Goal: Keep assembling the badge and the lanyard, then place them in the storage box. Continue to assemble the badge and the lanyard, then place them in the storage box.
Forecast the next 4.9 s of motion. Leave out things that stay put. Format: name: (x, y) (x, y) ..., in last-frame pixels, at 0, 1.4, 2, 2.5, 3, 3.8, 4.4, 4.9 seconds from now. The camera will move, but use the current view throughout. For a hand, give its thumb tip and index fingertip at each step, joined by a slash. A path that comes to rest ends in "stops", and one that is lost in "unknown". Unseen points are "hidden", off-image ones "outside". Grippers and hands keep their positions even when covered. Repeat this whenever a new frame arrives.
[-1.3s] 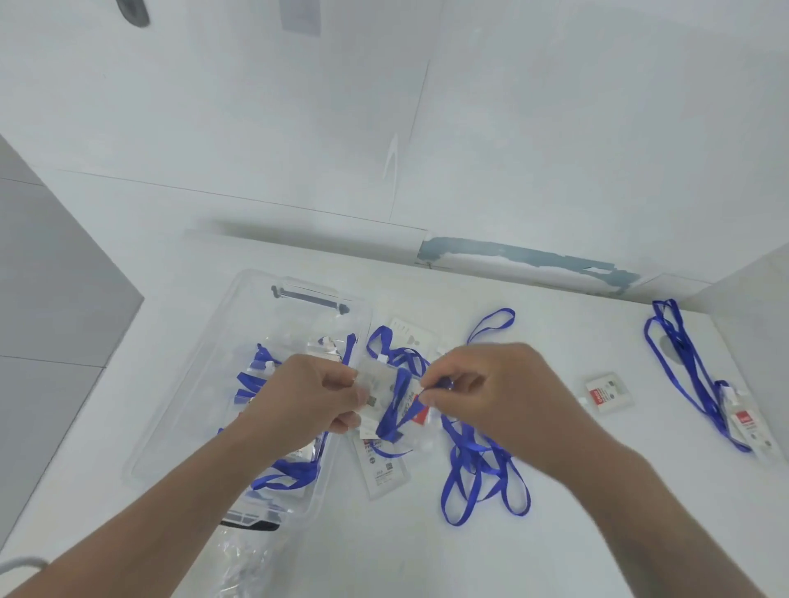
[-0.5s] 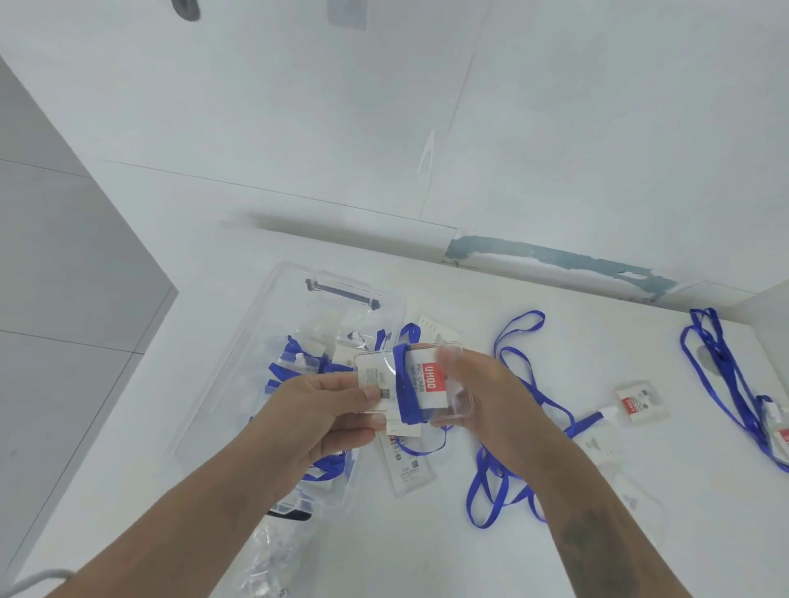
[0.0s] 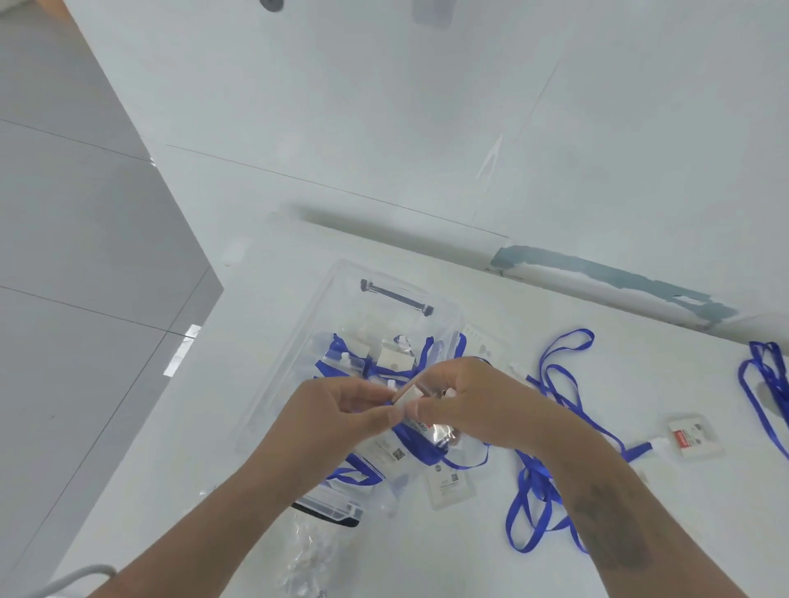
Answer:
clear badge holder with blue lanyard: (411, 441) (376, 364) (370, 370) (365, 358) (347, 357) (340, 357) (343, 352) (349, 354)
left hand: (407, 406)/(406, 395) (353, 339)/(355, 337) (353, 342)/(349, 346) (340, 354)/(343, 364) (334, 363)/(332, 369) (329, 364)/(329, 368) (329, 362)/(330, 363) (349, 338)/(343, 311)
right hand: (404, 402)/(399, 406) (355, 345)/(368, 305) (354, 361)/(357, 314) (358, 347)/(362, 306) (343, 350)/(348, 317) (344, 344)/(359, 307) (358, 337)/(355, 316) (403, 333)/(407, 306)

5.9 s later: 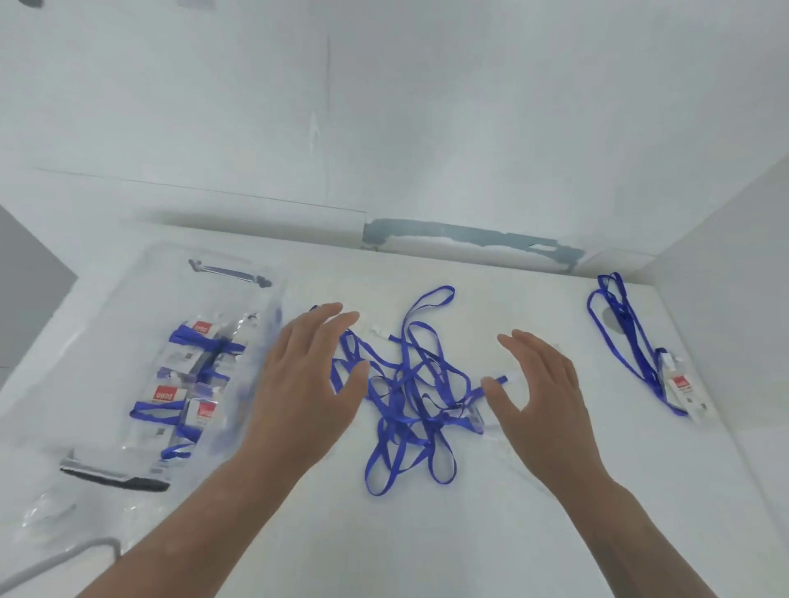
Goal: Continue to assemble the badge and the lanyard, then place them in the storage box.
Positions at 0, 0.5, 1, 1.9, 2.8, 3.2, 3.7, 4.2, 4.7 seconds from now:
clear badge holder with blue lanyard: (501, 405) (501, 405) (501, 405) (495, 389) (475, 326) (492, 372) (467, 331) (497, 402) (450, 354)
left hand: (357, 366)/(350, 318) (482, 391)/(480, 365) (488, 412)/(485, 391) (484, 383)/(485, 373) (468, 311)/(481, 303) (484, 346)/(494, 343) (457, 316)/(462, 308) (489, 372)/(494, 370) (432, 341)/(434, 336)
right hand: (491, 381)/(501, 338) (562, 408)/(552, 388) (520, 422)/(507, 406) (507, 413)/(498, 414) (475, 374)/(484, 401) (513, 325)/(513, 332) (472, 383)/(466, 401) (517, 310)/(515, 321) (484, 392)/(489, 418)

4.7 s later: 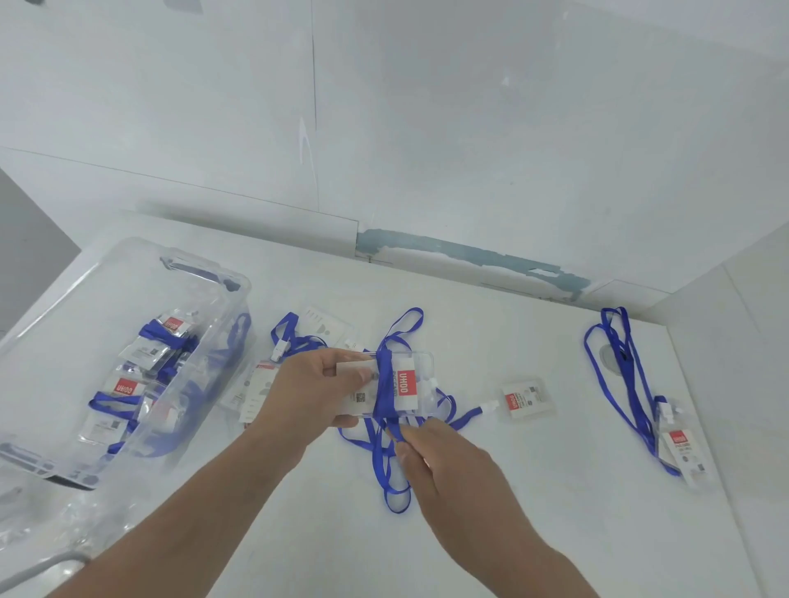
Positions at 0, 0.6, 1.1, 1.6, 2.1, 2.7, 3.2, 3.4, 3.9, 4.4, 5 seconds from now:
clear badge holder with blue lanyard: (387, 385) (420, 449) (419, 419) (383, 448) (174, 422) (133, 355) (130, 367) (128, 374) (131, 376) (129, 381) (126, 387)
left hand: (367, 369)/(371, 363) (401, 432)/(410, 424) (398, 414)/(407, 404) (371, 414)/(374, 405) (153, 374)/(146, 378) (89, 339)/(97, 338) (90, 370)/(100, 372) (91, 383)/(87, 380) (108, 385)/(106, 378) (80, 318)/(58, 323) (178, 322)/(184, 283)
right hand: (403, 434)/(405, 463) (427, 414)/(443, 407) (437, 390)/(427, 400) (374, 398)/(381, 412) (155, 373)/(161, 379) (109, 313)/(114, 301) (122, 338)/(127, 327) (122, 351)/(125, 343) (124, 355)/(138, 329) (131, 283)/(138, 275) (291, 365)/(289, 348)

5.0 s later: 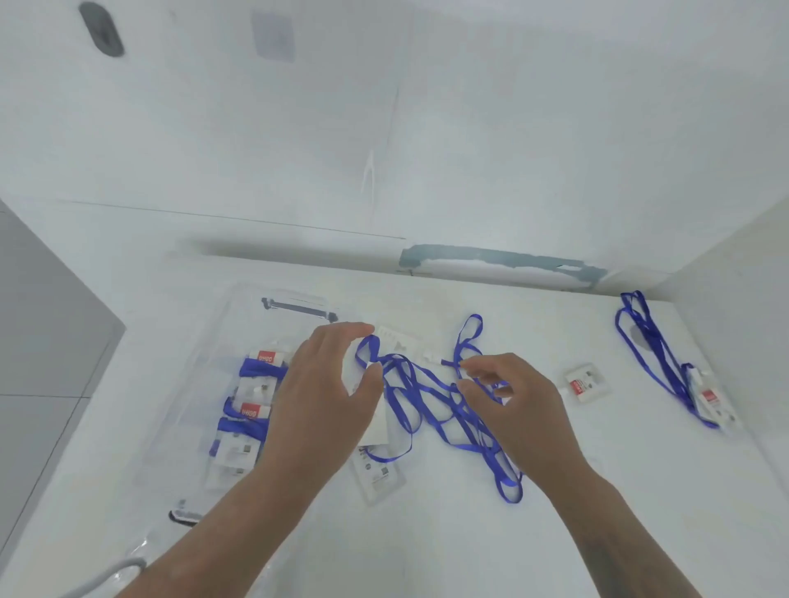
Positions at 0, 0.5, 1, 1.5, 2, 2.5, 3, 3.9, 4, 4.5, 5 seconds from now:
clear badge holder with blue lanyard: (398, 344) (398, 344) (412, 342) (441, 318) (458, 298) (414, 214) (536, 194) (618, 32) (620, 28) (647, 170) (568, 79)
left hand: (374, 361)/(373, 325) (412, 330)/(404, 306) (398, 337)/(383, 314) (425, 300)/(426, 290) (445, 295)/(452, 295) (424, 206)/(428, 204) (492, 193)/(502, 182) (559, 22)/outside (553, 15)/outside (571, 156)/(591, 155) (545, 85)/(516, 115)
right hand: (463, 384)/(458, 369) (452, 345)/(445, 336) (423, 348)/(422, 324) (465, 330)/(464, 312) (532, 335)/(527, 329) (577, 405)/(579, 408) (560, 252)/(554, 215) (547, 164)/(500, 172) (543, 162)/(490, 194) (645, 136)/(638, 163) (552, 190)/(565, 221)

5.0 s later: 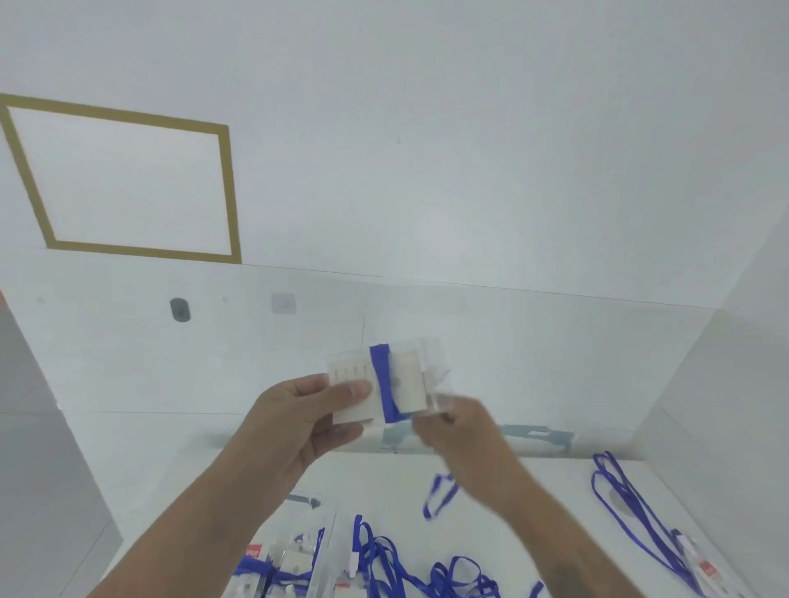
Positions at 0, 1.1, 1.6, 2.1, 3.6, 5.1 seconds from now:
clear badge holder with blue lanyard: (386, 381) (316, 460) outside (255, 568) (244, 527) outside
left hand: (367, 393)/(372, 392) (305, 457)/(304, 457) (276, 592)/(285, 585) (241, 551)/(258, 543) (234, 546)/(244, 544) outside
right hand: (410, 416)/(405, 439) (327, 508)/(324, 524) (312, 505)/(317, 505) (259, 527)/(233, 496) (264, 530)/(261, 548) (250, 567)/(256, 572)

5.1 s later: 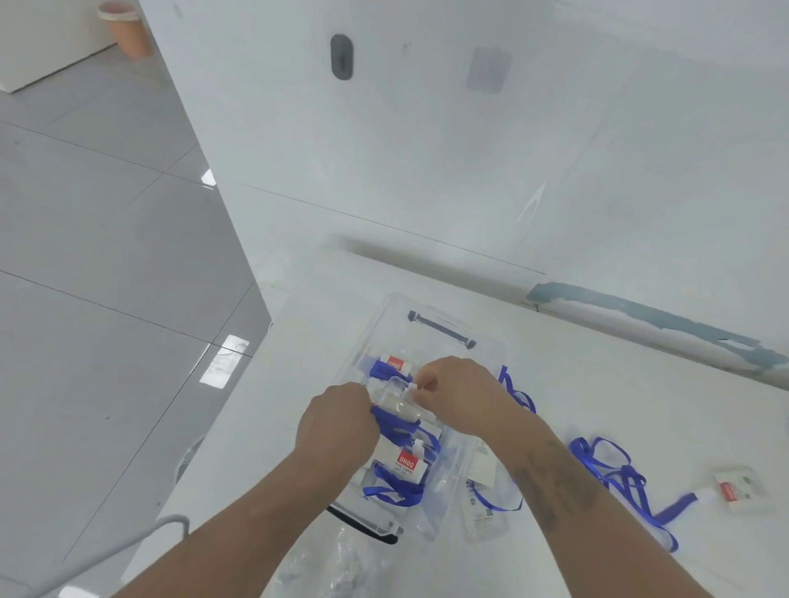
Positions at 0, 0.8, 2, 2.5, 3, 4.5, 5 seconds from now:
clear badge holder with blue lanyard: (392, 417) (380, 420) (359, 422) (364, 417) (356, 432) stops
clear badge holder with blue lanyard: (482, 462) (482, 462) (482, 462) (482, 462) (482, 462) (497, 443) (502, 439)
left hand: (370, 407)/(366, 411) (367, 422)/(356, 426) (350, 460)/(345, 445) (360, 458)/(359, 429) (436, 448)/(430, 453) (503, 467)/(485, 434) (493, 441)/(488, 413)
right hand: (412, 389)/(414, 394) (403, 400)/(398, 405) (368, 405)/(367, 410) (392, 400)/(392, 388) (469, 368)/(462, 371) (545, 470)/(533, 462) (543, 459)/(531, 449)

